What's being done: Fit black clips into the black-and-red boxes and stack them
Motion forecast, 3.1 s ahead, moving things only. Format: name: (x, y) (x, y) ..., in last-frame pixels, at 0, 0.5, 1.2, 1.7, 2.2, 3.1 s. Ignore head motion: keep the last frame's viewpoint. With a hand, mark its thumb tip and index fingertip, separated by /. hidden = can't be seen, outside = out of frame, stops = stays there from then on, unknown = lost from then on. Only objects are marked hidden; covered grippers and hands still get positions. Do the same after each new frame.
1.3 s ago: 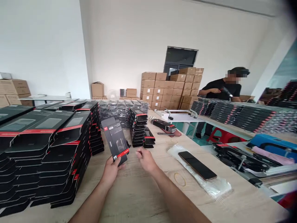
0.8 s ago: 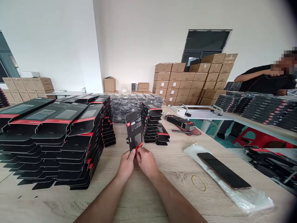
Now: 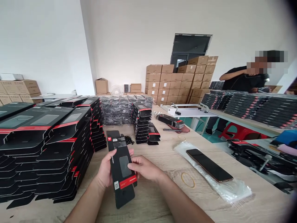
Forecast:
black-and-red box: (122, 168) (125, 181) (130, 163) (131, 176) (128, 186) (128, 187)
left hand: (119, 149)/(130, 150) (130, 154)/(141, 162) (128, 151)/(129, 156) (128, 153)/(122, 142) (129, 155)/(131, 151) (130, 157)/(131, 149)
right hand: (128, 164)/(130, 168) (145, 145)/(142, 142) (132, 156)/(128, 155) (135, 151)/(135, 141) (138, 148)/(136, 146) (138, 148)/(132, 152)

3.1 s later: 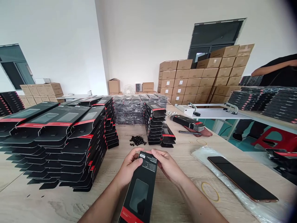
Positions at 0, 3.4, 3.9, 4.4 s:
black-and-red box: (141, 189) (157, 108) stops
bundle of flat black-and-red boxes: (188, 123) (190, 122) (188, 117) (229, 135)
right hand: (152, 150)/(145, 153) (183, 125)/(184, 118) (186, 119)/(187, 115) (235, 132)/(224, 127)

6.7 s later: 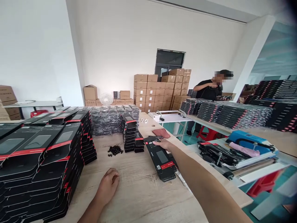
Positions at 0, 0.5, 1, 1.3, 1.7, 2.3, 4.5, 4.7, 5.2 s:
black-and-red box: (129, 119) (129, 119) (129, 119) (129, 119) (129, 119) (129, 119) (115, 122) (113, 123) hidden
bundle of flat black-and-red boxes: (160, 157) (155, 153) stops
black pen: hidden (150, 134) (146, 132) (145, 130) (143, 133) hidden (156, 136) stops
stack of folded black-and-red boxes: (131, 137) (131, 137) (131, 137) (131, 137) (131, 137) (131, 137) (118, 142) (113, 143) (106, 144)
left hand: (118, 176)/(121, 178) (119, 178)/(121, 181) (119, 176)/(121, 178) (119, 176)/(121, 178) (120, 175)/(121, 178) (118, 162)/(120, 159) (111, 156)/(109, 156) (107, 159)/(105, 157) (104, 162)/(100, 157)

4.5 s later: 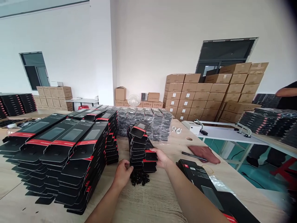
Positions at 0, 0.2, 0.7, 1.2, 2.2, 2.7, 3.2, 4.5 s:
stack of folded black-and-red boxes: (141, 151) (136, 152) (128, 150) (127, 151) (123, 149) stops
black-and-red box: hidden hidden (141, 139) (141, 139) (123, 126) stops
black-and-red box: hidden hidden (153, 150) hidden hidden (146, 145) (138, 145) (134, 139)
left hand: (132, 166)/(130, 164) (127, 168)/(125, 164) (124, 170)/(120, 162) (122, 163)/(121, 162) (124, 167)/(122, 159) (124, 166)/(125, 167) (130, 174)/(129, 166) (139, 187)/(133, 171)
right hand: (150, 150)/(147, 150) (143, 149)/(141, 149) (136, 147)/(134, 147) (144, 137)/(140, 142) (124, 127)/(128, 123) (149, 156)/(150, 149) (141, 143)/(141, 144) (142, 171)/(139, 169)

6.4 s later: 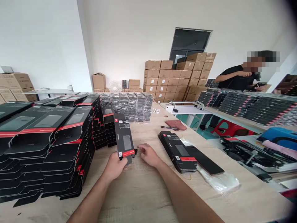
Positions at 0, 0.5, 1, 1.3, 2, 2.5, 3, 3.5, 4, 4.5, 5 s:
black-and-red box: (124, 138) (139, 141) (130, 134) (130, 132) (130, 156) (131, 172) (131, 171) (128, 169) (142, 166) (135, 174) (132, 181)
left hand: (128, 157)/(131, 154) (131, 163)/(132, 165) (132, 150)/(132, 147) (132, 151)/(135, 153) (131, 152)/(137, 152) (133, 153)/(144, 161) (134, 153)/(141, 159) (127, 149)/(142, 154) (142, 159)/(141, 165) (130, 149)/(128, 145) (132, 150)/(132, 148)
right hand: (140, 151)/(137, 146) (145, 154)/(143, 154) (142, 147)/(142, 149) (135, 154)/(134, 158) (137, 151)/(137, 157) (145, 146)/(143, 142) (143, 148)/(143, 141) (151, 144)/(148, 141) (143, 146)/(140, 146) (137, 152)/(139, 141) (141, 146)/(138, 149)

